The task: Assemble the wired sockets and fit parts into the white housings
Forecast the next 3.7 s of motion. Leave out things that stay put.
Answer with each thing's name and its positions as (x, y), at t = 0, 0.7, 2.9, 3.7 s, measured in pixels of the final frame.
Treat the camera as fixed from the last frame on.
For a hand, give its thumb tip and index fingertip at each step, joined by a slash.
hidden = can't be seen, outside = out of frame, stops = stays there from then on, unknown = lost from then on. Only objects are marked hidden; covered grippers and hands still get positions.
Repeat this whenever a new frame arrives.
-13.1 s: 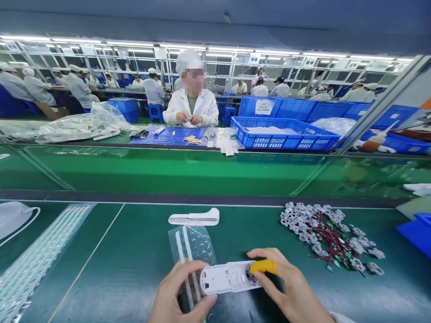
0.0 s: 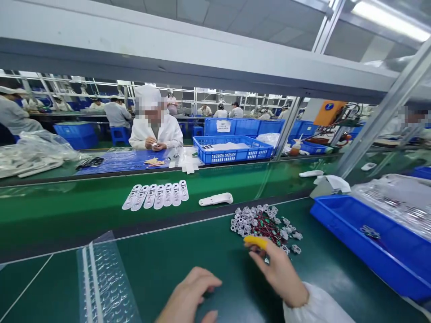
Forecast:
small gray plastic socket: hidden (243, 266) (225, 297) (232, 301)
red-black wire with green board: hidden (259, 256) (246, 287) (237, 308)
left hand: (208, 319)/(225, 291) (248, 267)/(252, 261) (233, 295)/(236, 285) (227, 306)/(230, 298)
right hand: (253, 249)/(245, 242) (274, 251)/(272, 256) (243, 290)/(241, 291) (237, 305)/(242, 305)

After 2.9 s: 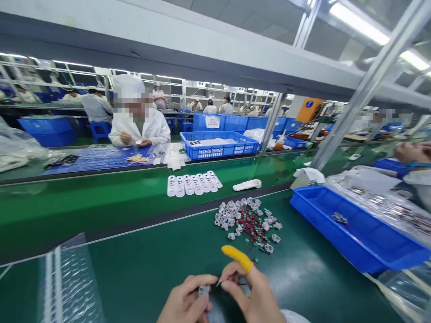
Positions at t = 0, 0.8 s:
red-black wire with green board: (226, 279) (216, 300)
left hand: (211, 289)/(217, 278) (208, 299)/(211, 291)
right hand: (223, 282)/(221, 284) (216, 298)/(221, 296)

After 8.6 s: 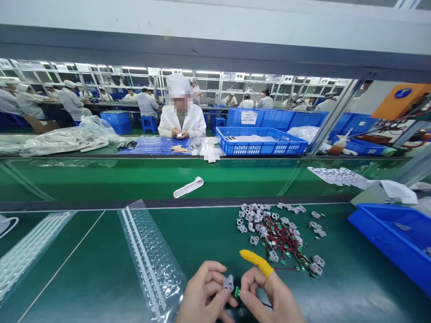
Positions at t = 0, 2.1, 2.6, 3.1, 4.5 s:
white plastic housing: (189, 188) (189, 188) (225, 192) (223, 254) (223, 254)
right hand: (242, 284)/(248, 292) (254, 197)/(251, 188) (229, 195)/(230, 191) (234, 237)/(231, 234) (274, 273)/(271, 266)

